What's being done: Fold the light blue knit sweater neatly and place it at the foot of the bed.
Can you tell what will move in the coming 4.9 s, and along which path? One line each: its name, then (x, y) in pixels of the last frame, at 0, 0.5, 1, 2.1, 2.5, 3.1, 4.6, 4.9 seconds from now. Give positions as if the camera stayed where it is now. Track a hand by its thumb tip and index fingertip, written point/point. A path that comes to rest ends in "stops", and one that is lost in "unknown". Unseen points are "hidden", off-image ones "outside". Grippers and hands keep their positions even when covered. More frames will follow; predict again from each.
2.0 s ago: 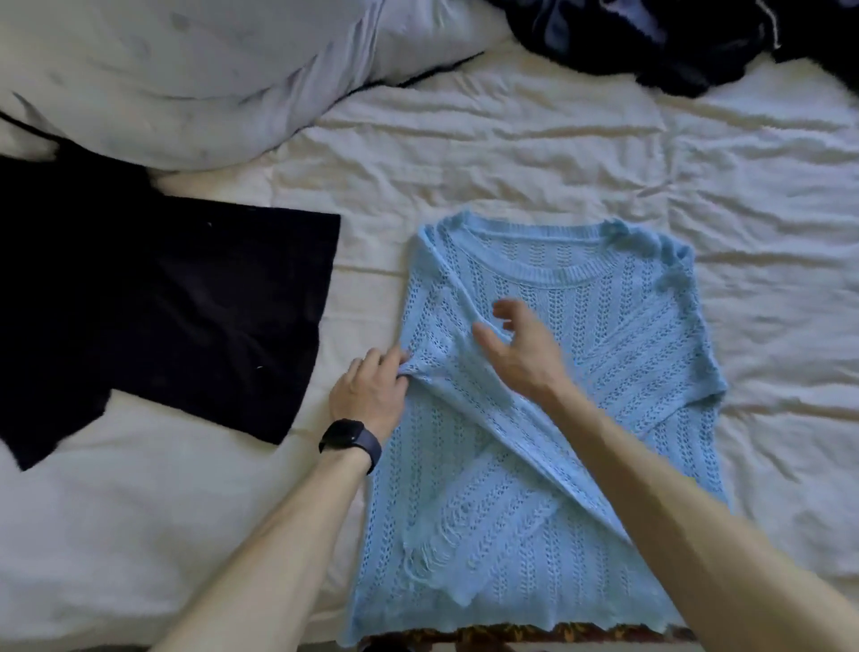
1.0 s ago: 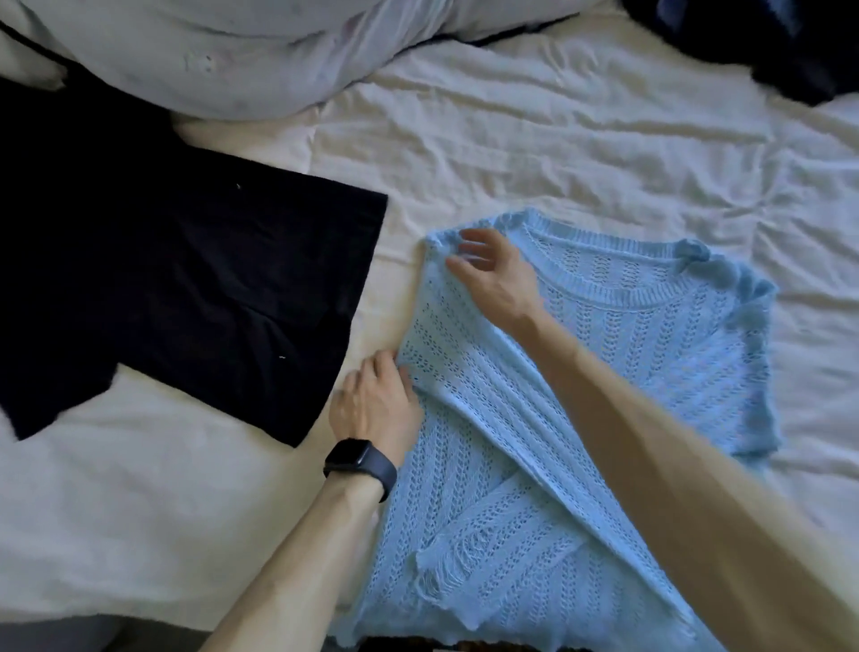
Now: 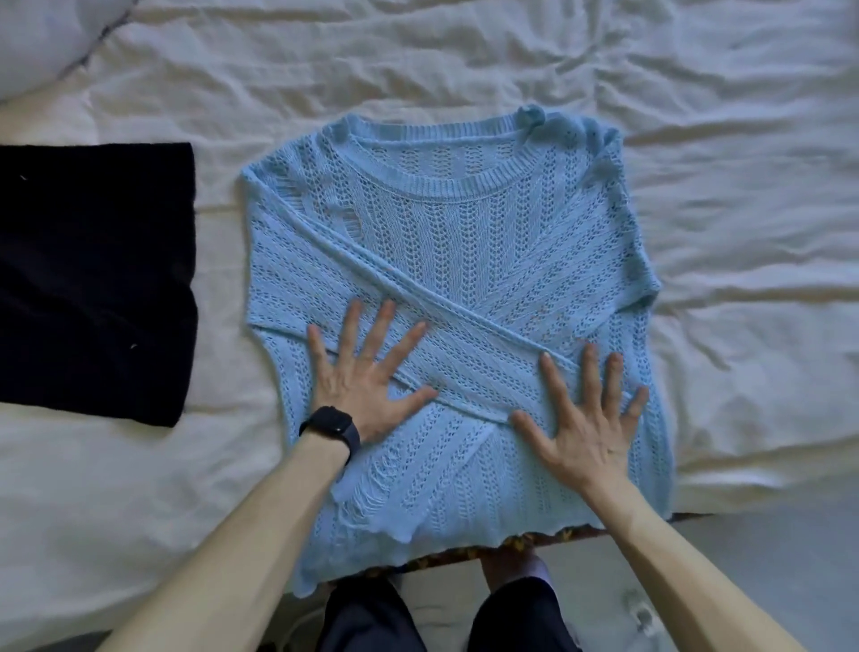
light blue knit sweater: (459, 336) (461, 343) (478, 372) (564, 622) (536, 518) (482, 329) (492, 316) (490, 311)
left hand: (433, 384)/(413, 317) (428, 482)/(413, 423) (357, 562)/(344, 561) outside (228, 638)/outside (292, 268)/(248, 256) (331, 252)/(322, 252) (314, 207)/(312, 211)
right hand: (517, 412)/(549, 357) (565, 456)/(592, 406) (626, 502)/(635, 500) outside (808, 526)/(828, 541) (619, 241)/(649, 234) (607, 229)/(612, 230) (629, 180)/(629, 183)

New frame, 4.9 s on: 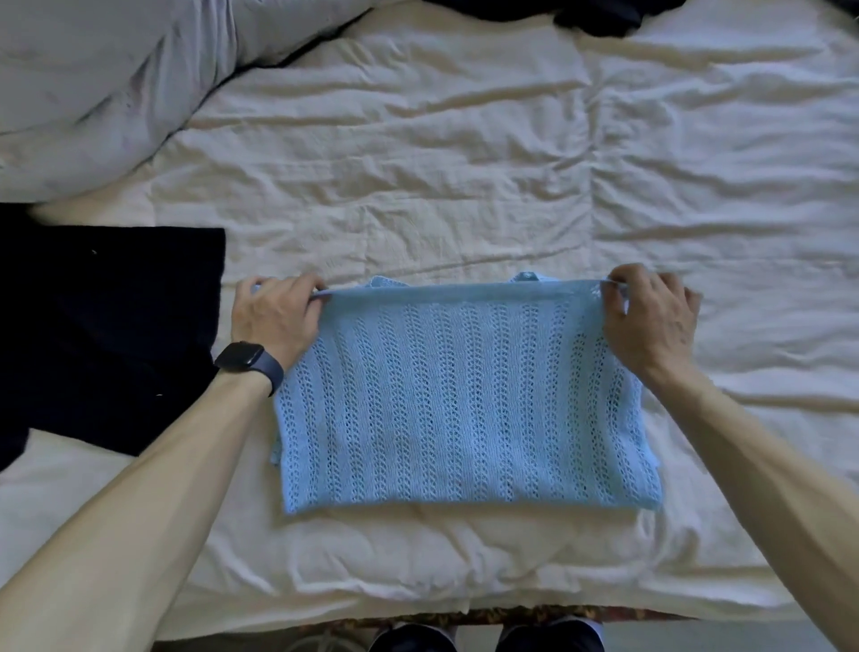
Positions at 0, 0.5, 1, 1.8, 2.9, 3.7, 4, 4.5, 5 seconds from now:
light blue knit sweater: (467, 397) (460, 395) (461, 391) (460, 433) (458, 433) (464, 427) (484, 440) (513, 467) (481, 460)
left hand: (317, 292)/(315, 295) (267, 304)/(241, 311) (279, 400)/(253, 416) (285, 545)/(284, 536) (366, 407)/(339, 364) (678, 545)/(660, 474) (678, 518)/(648, 457) (649, 510)/(640, 498) (635, 538)/(610, 522)
right hand: (613, 282)/(615, 282) (643, 289)/(655, 298) (657, 375)/(669, 386) (658, 523)/(670, 530) (549, 366)/(586, 326) (694, 431)/(699, 382) (743, 506)/(727, 448) (643, 372)/(639, 392) (633, 362)/(641, 353)

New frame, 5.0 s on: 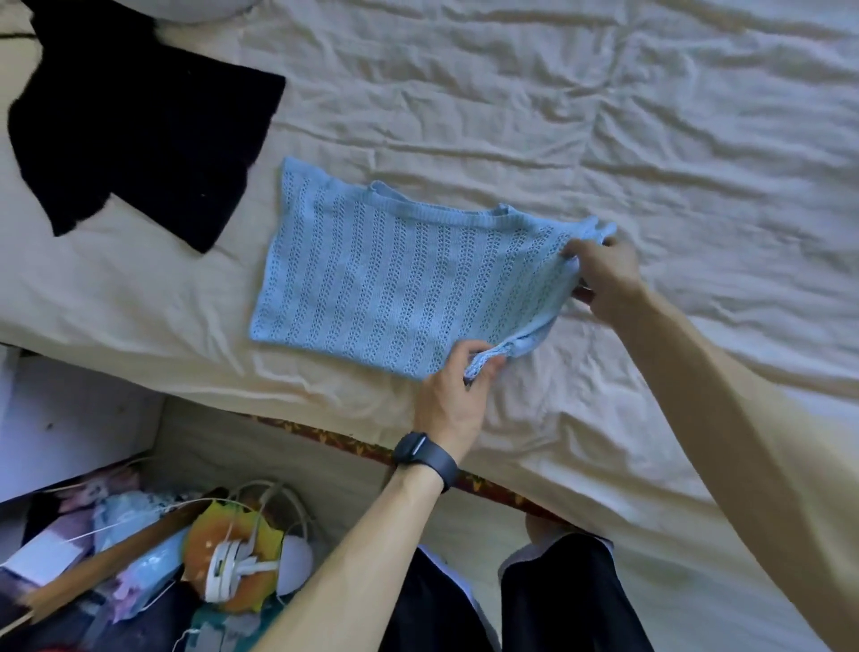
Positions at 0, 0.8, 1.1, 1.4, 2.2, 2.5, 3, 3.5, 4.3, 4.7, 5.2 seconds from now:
light blue knit sweater: (409, 280) (310, 272) (315, 261) (334, 259) (331, 275) (328, 316) (315, 412) (297, 369) (333, 344) stops
left hand: (498, 355)/(488, 349) (247, 320)/(253, 323) (255, 302)/(251, 295) (309, 208)/(294, 214) (255, 317)/(257, 318) (249, 364)/(252, 363) (227, 462)/(224, 440) (222, 383)/(238, 362) (294, 299)/(279, 281) (338, 349)/(351, 312) (308, 319)/(310, 280)
right hand: (565, 256)/(571, 246) (269, 185)/(295, 180) (278, 209)/(293, 200) (359, 300)/(385, 310) (361, 344)/(373, 354) (353, 392)/(362, 401) (344, 498)/(367, 499) (356, 432)/(362, 411) (401, 330)/(429, 345) (359, 341)/(384, 314) (368, 351)/(413, 329)

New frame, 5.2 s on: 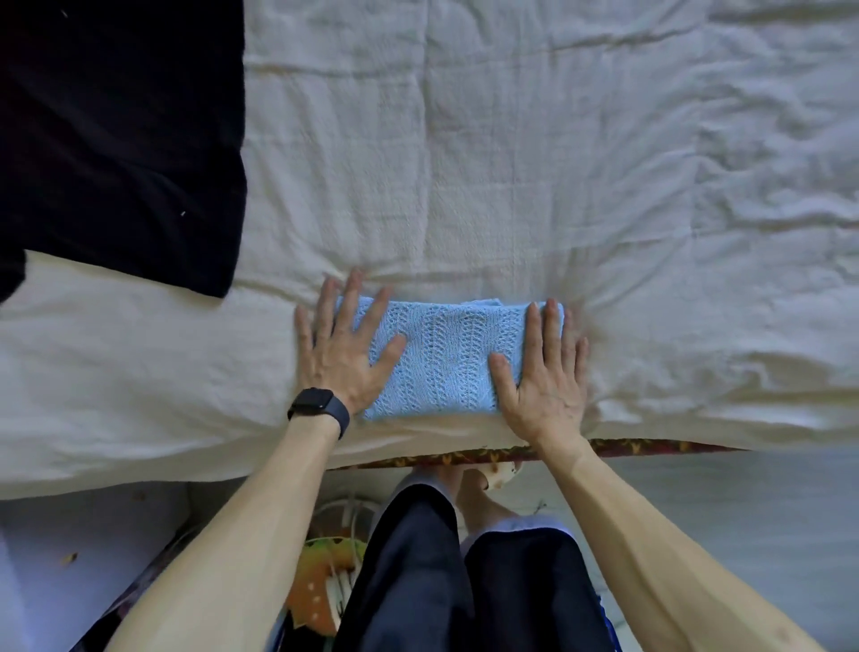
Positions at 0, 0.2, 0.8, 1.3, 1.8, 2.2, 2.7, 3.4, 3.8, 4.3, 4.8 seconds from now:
light blue knit sweater: (450, 358) (456, 359) (458, 360) (767, 412) hidden hidden hidden hidden outside outside outside
left hand: (402, 337)/(382, 286) (362, 334)/(314, 305) (370, 351)/(367, 330) (687, 392)/(654, 330) unknown
right hand: (496, 352)/(539, 307) (528, 339)/(579, 307) (543, 344)/(538, 325) outside unknown

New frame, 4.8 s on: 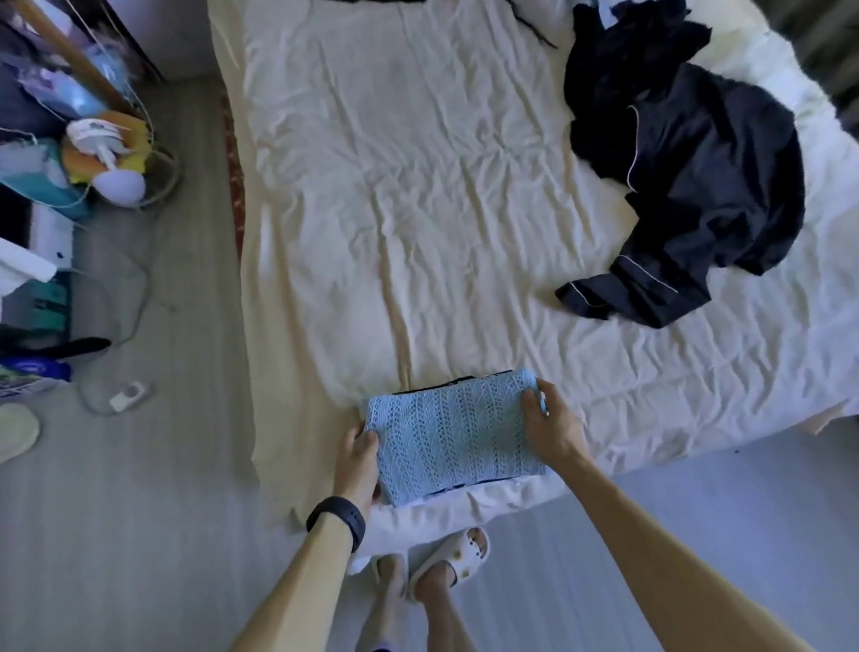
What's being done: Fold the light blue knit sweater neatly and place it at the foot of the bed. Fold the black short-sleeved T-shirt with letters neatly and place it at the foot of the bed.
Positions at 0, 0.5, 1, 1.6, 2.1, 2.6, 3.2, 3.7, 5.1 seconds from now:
left hand: (378, 428)/(382, 424) (444, 437)/(425, 400) (459, 431)/(450, 393) (462, 430)/(454, 392) (401, 429)/(420, 375) outside unknown
right hand: (531, 388)/(534, 380) (496, 411)/(510, 384) (473, 408)/(477, 380) (476, 408)/(481, 377) (512, 460)/(504, 421) unknown

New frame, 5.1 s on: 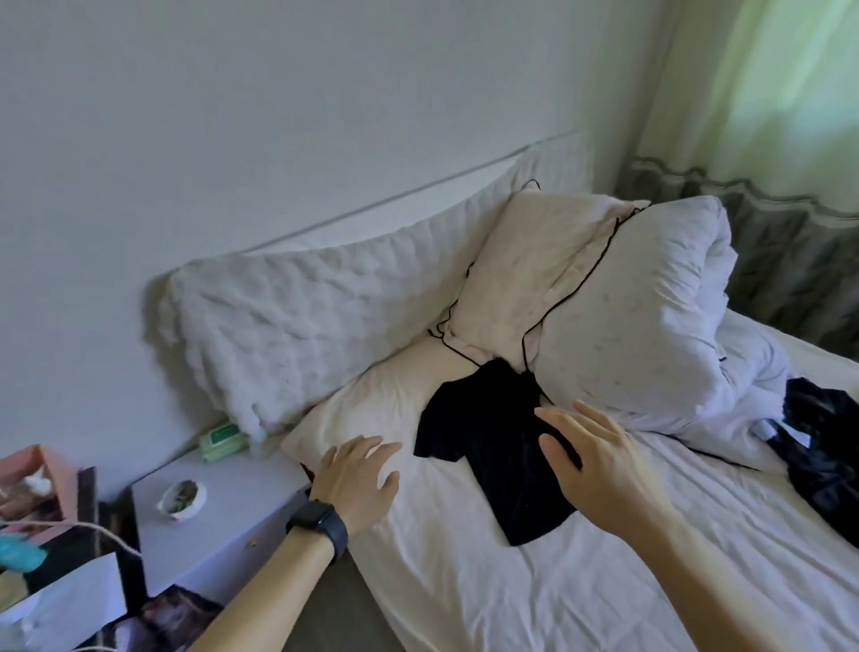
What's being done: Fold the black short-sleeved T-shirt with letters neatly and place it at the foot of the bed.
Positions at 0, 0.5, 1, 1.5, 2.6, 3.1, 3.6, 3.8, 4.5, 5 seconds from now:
black lettered T-shirt: (497, 437) (497, 437) (497, 437) (510, 433) outside outside outside outside outside outside
left hand: (395, 468)/(399, 437) (394, 472)/(399, 461) (397, 415)/(400, 394) (402, 414)/(407, 393) outside outside outside/(806, 609) outside/(833, 585) outside (551, 612)/(540, 622)
right hand: (548, 434)/(538, 411) (462, 458)/(463, 451) (428, 382)/(450, 390) (474, 394)/(476, 387) outside outside outside outside outside outside

